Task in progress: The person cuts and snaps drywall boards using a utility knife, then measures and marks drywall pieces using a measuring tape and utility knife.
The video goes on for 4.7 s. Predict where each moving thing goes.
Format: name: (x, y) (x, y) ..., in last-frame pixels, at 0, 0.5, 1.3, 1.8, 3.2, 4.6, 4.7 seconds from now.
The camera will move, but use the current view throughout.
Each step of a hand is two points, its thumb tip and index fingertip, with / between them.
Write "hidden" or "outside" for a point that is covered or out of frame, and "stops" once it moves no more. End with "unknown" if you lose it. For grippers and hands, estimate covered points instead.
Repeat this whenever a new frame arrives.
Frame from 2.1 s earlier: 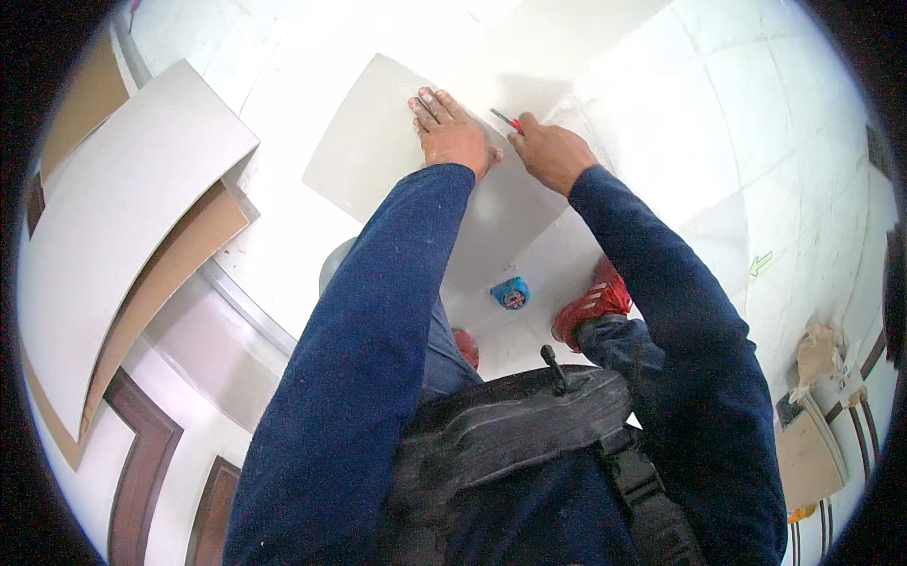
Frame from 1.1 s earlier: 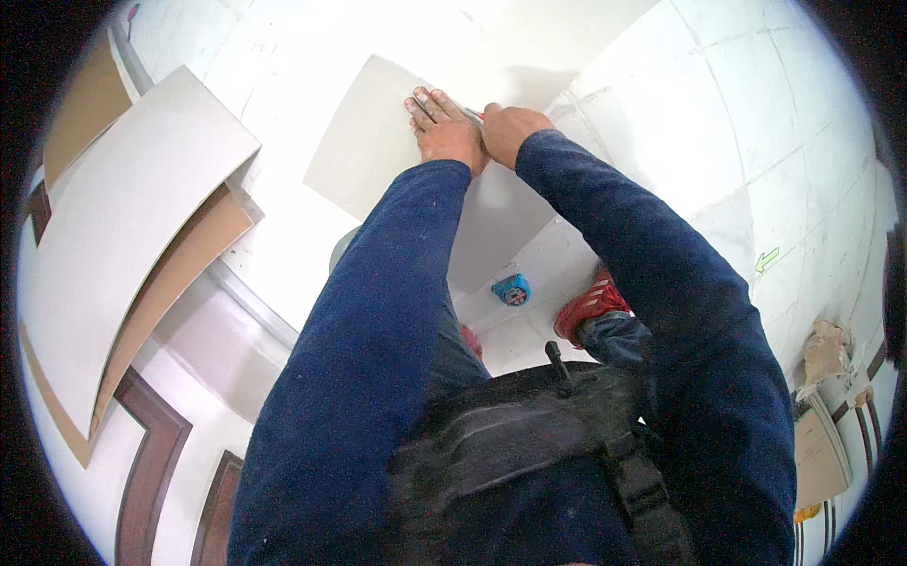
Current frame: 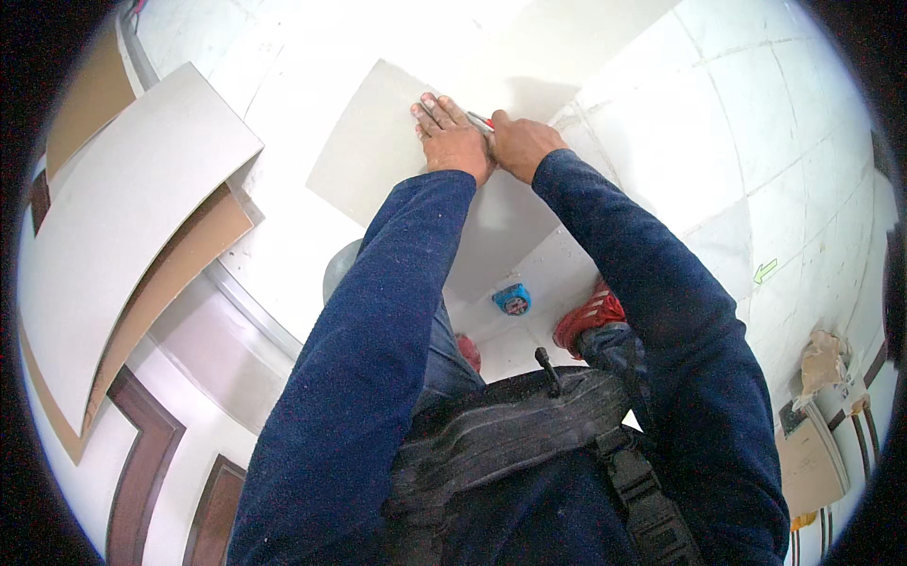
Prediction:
red utility knife: (490, 123) (480, 122) (650, 176) (600, 132) (594, 204) (602, 203) (608, 178)
long narrow drywall strip: (561, 45) (561, 45) (561, 45) (561, 45) (613, 114) (542, 135) (549, 125)
rectangular drywall piece: (428, 180) (428, 180) (437, 190) (417, 248) (404, 304) stops
right hand: (493, 134)/(505, 131) (490, 136)/(499, 130) (641, 191)/(653, 177) (591, 144)/(602, 140) (561, 165)/(573, 162) (572, 178)/(574, 174) (597, 174)/(603, 170)

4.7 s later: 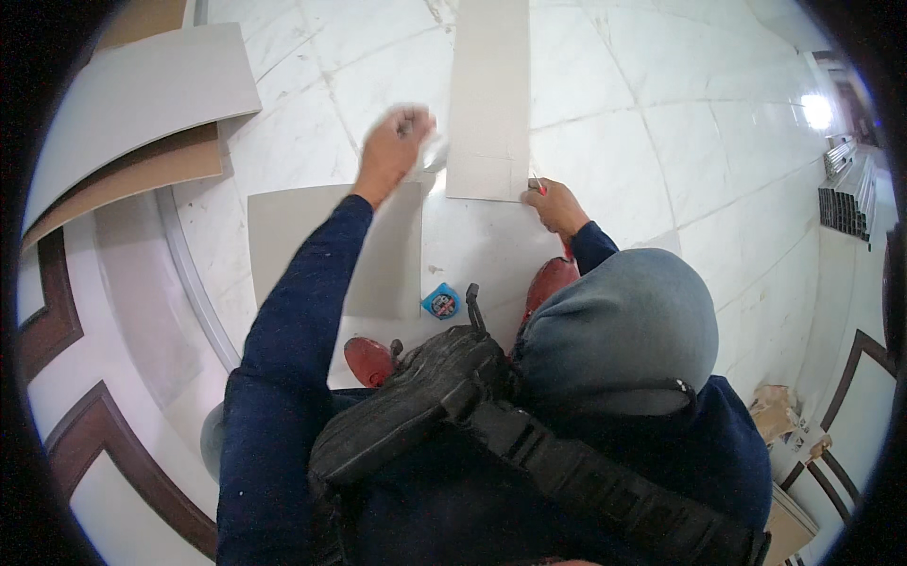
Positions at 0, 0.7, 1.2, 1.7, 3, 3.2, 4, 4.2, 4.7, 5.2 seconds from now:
red utility knife: (544, 194) (519, 84) outside outside hidden hidden hidden hidden hidden hidden
long narrow drywall strip: (490, 85) (478, 46) stops
right hand: (534, 187)/(540, 188) (484, 37)/(489, 32) outside unknown

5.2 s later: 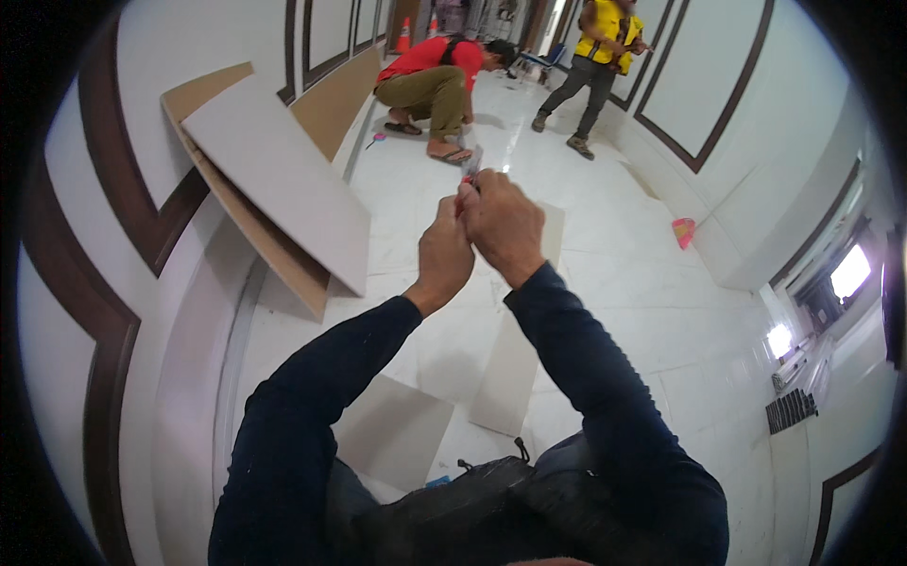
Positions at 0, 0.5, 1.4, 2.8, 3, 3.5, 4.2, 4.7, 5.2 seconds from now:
red utility knife: (468, 185) (464, 193) hidden (501, 451) (499, 447) (531, 439) (575, 433) (566, 422) (608, 464)
blue tape measure: (438, 483) (438, 483) (438, 483) (479, 437) (472, 433) (460, 427) (499, 459) (486, 445) (499, 469)
long narrow drywall strip: (517, 334) (517, 334) (517, 334) (517, 334) (517, 334) (517, 334) (548, 335) (534, 346) (557, 369)
left hand: (461, 210)/(460, 202) (460, 216)/(458, 204) (392, 364)/(394, 353) (489, 434)/(474, 427) (487, 423)/(476, 428) (470, 415)/(469, 418) (515, 459)/(518, 452) (507, 432)/(503, 438) (516, 464)/(514, 468)
right hand: (461, 189)/(477, 191) (461, 198)/(478, 204) (492, 240)/(503, 251) (494, 429)/(483, 430) (489, 429)/(480, 436) (523, 426)/(520, 425) (570, 437)/(574, 432) (554, 409)/(549, 418) (602, 454)/(599, 469)

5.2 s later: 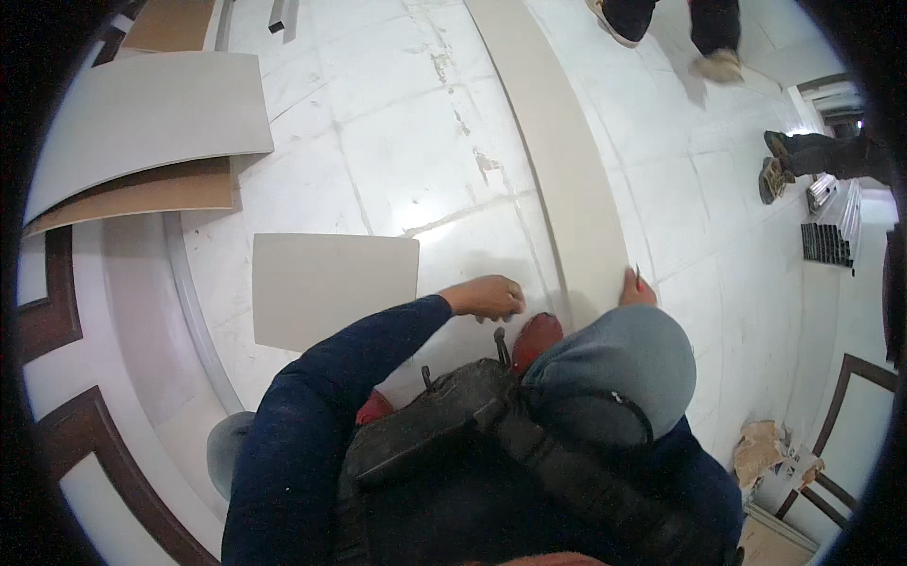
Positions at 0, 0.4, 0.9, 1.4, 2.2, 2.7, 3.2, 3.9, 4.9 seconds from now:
red utility knife: (639, 283) (595, 270) (521, 251) (642, 330) (627, 327) (578, 320) (526, 276) (501, 264) (500, 265)
blue tape measure: (503, 304) (440, 254) (488, 246) (415, 172) (422, 172) (439, 179) stops
long narrow drywall strip: (560, 149) (528, 179) (488, 180) stops
left hand: (519, 306)/(518, 308) (457, 257)/(453, 258) (515, 275)/(507, 220) (423, 183)/(420, 177) (431, 174)/(426, 173) (451, 178)/(440, 174) stops
right hand: (631, 270)/(628, 287) (655, 271)/(663, 283) (501, 254)/(499, 254) (648, 297)/(644, 302) (649, 305)/(652, 301) (591, 281)/(590, 285) (524, 242)/(520, 251) (497, 231)/(497, 239) (498, 237)/(494, 244)

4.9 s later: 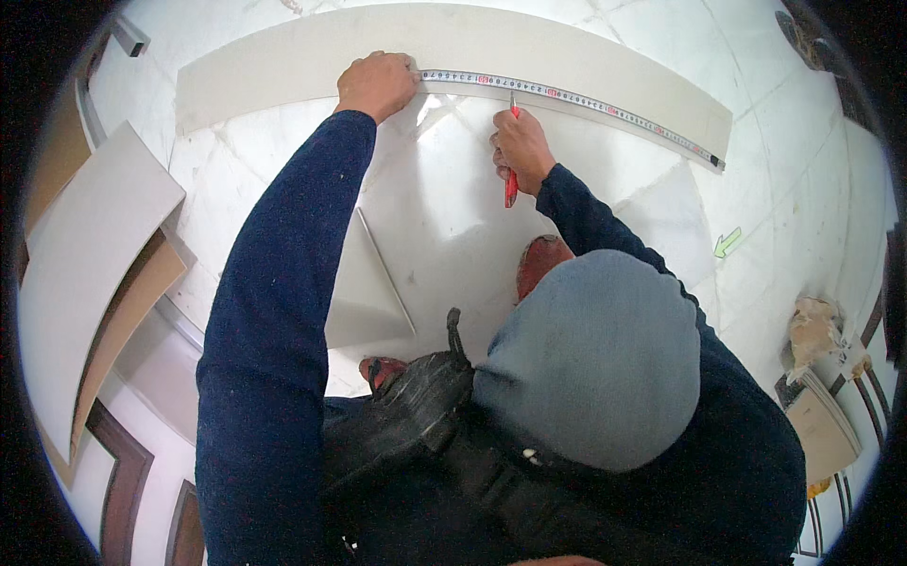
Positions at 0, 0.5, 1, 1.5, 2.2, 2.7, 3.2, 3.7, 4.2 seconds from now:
red utility knife: (512, 153) (501, 163) (494, 169) (506, 156) (506, 150) (505, 149) (501, 167) (564, 184) hidden
blue tape measure: (405, 76) (403, 79) (401, 75) (399, 77) (412, 53) (413, 55) (420, 54) (354, 195) hidden
left hand: (411, 75)/(402, 74) (410, 77)/(400, 70) (410, 74)/(399, 65) (406, 74)/(394, 70) (426, 50)/(413, 54) (428, 52)/(414, 54) (429, 48)/(417, 51) (375, 187)/(358, 186) (451, 263)/(434, 235)
right hand: (499, 120)/(497, 129) (485, 125)/(489, 134) (482, 132)/(486, 138) (493, 118)/(499, 123) (493, 116)/(497, 124) (493, 112)/(494, 124) (485, 133)/(489, 142) (555, 150)/(544, 154) (620, 148)/(630, 158)

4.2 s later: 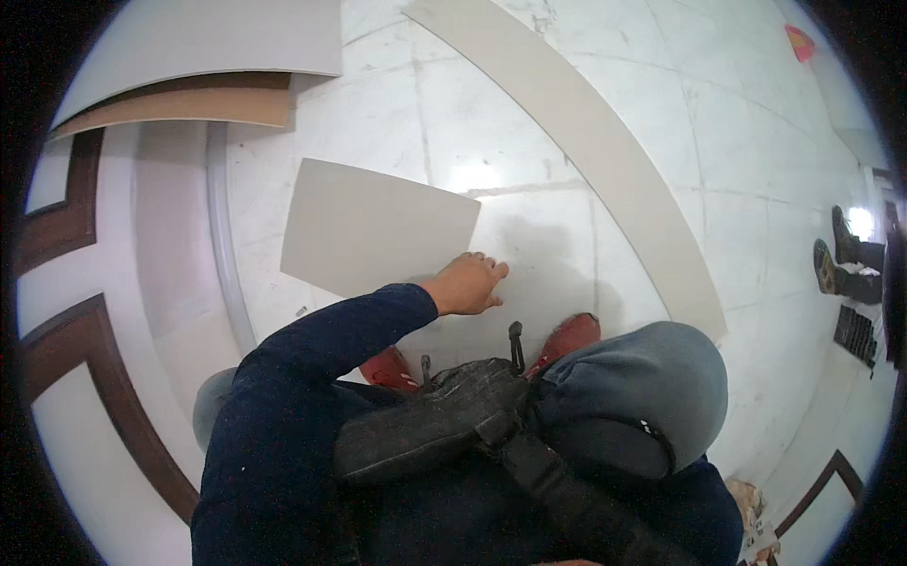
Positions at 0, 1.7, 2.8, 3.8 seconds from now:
red utility knife: hidden (613, 115) (573, 76) (544, 73)
blue tape measure: hidden (602, 128) (568, 81) (552, 75)
left hand: (498, 302)/(496, 274) (540, 128)/(532, 130) (490, 102)/(484, 89) (487, 102)/(480, 96)
right hand: (654, 288)/(655, 301) (615, 152)/(601, 106) (581, 92)/(567, 65) (541, 73)/(551, 72)

